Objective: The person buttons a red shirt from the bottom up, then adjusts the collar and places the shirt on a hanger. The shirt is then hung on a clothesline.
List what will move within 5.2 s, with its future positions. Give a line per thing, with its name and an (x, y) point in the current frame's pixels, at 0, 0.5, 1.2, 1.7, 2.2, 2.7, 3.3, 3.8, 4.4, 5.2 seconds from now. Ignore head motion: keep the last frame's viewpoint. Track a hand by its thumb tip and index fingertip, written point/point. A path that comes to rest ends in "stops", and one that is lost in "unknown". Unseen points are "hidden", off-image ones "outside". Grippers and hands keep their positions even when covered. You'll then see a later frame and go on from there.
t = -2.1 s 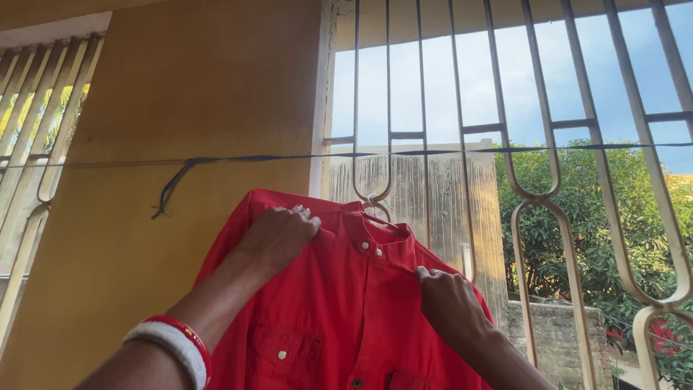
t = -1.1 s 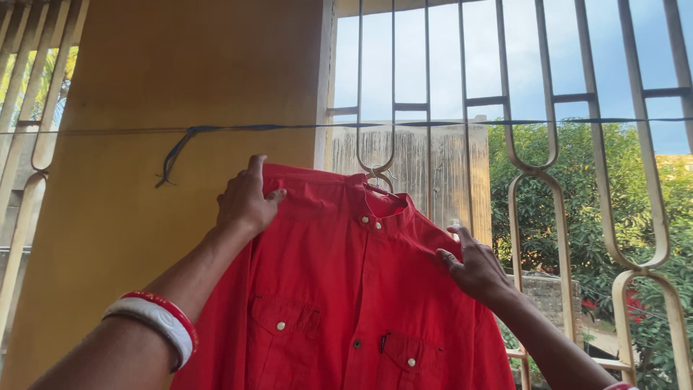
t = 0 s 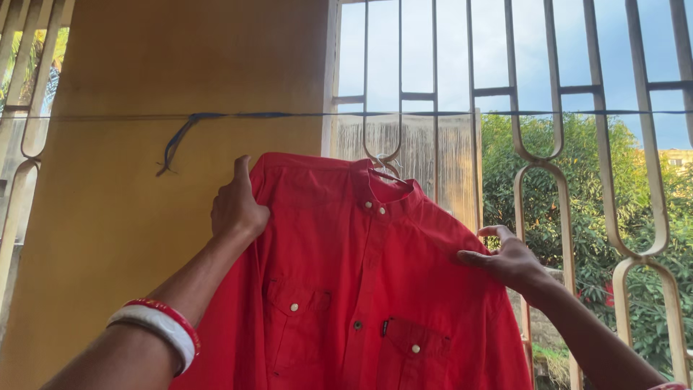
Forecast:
red button-up shirt: (355, 323) (354, 324) (341, 327) (330, 332) (345, 324) (370, 320) (387, 321) (381, 323) (372, 346) (372, 351)
left hand: (252, 213)/(241, 158) (257, 221)/(234, 189) (239, 262)/(220, 216) (213, 239)/(179, 207) (212, 285)/(200, 235) (221, 254)/(210, 206) (251, 255)/(230, 223) (251, 273)/(230, 240) (251, 317)/(251, 258) (280, 341)/(314, 277)
right hand: (458, 259)/(483, 235) (458, 286)/(477, 268) (443, 299)/(440, 285) (440, 294)/(432, 279) (449, 304)/(444, 299) (480, 286)/(489, 268) (502, 288)/(508, 274) (506, 298)/(519, 279) (506, 346)/(519, 304) (482, 353)/(499, 307)

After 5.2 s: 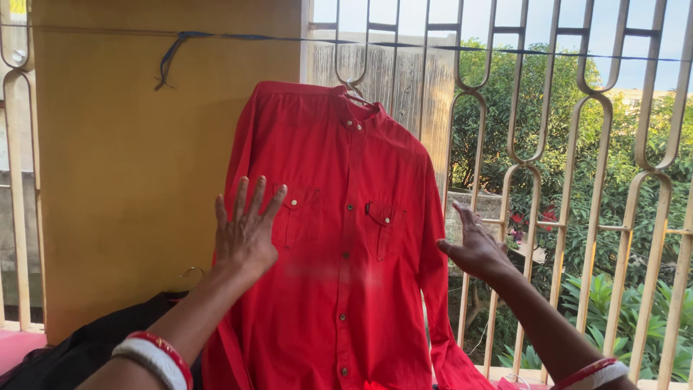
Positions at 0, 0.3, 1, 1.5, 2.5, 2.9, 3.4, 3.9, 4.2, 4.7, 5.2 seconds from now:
red button-up shirt: (341, 249) (335, 249) (315, 252) (311, 254) (310, 249) (316, 253) (315, 252) (320, 255) stops
left hand: (252, 246)/(281, 185) (275, 253)/(301, 194) (327, 271)/(346, 217) (347, 285)/(366, 236) (375, 290)/(368, 251) (414, 274)/(372, 257) (409, 280)/(378, 254) (413, 275)/(372, 248) (410, 269)/(371, 248) (409, 283)/(363, 261) (412, 299)/(368, 268)
right hand: (439, 246)/(458, 207) (430, 255)/(450, 215) (428, 260)/(441, 223) (416, 264)/(421, 230) (418, 250)/(423, 220) (423, 249)/(427, 219) (420, 270)/(424, 244) (445, 273)/(442, 249) (425, 282)/(418, 265) (495, 250)/(488, 242) (497, 279)/(487, 249)

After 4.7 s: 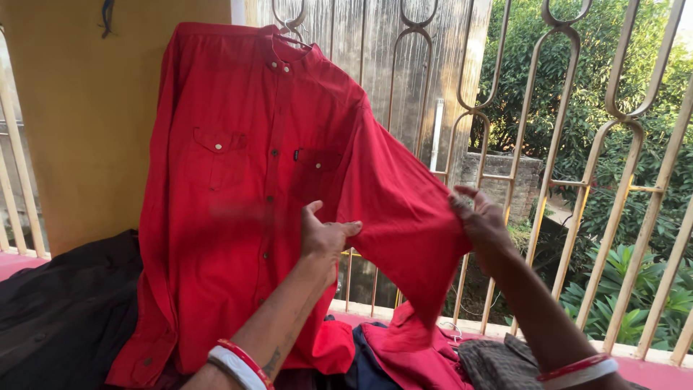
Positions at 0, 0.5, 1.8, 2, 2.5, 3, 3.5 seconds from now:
red button-up shirt: (267, 199) (262, 199) (265, 202) (265, 202) (265, 202) (277, 195) (298, 187)
left hand: (358, 226)/(321, 205) (364, 242)/(328, 211) (262, 256)/(215, 216) (223, 268)/(181, 230) (192, 251)/(144, 216) (193, 224)/(147, 190) (209, 198)/(177, 158)
right hand: (449, 195)/(452, 189) (450, 226)/(452, 197) (334, 257)/(344, 212) (306, 265)/(314, 220) (272, 251)/(279, 211) (268, 236)/(271, 203) (259, 219)/(265, 181)

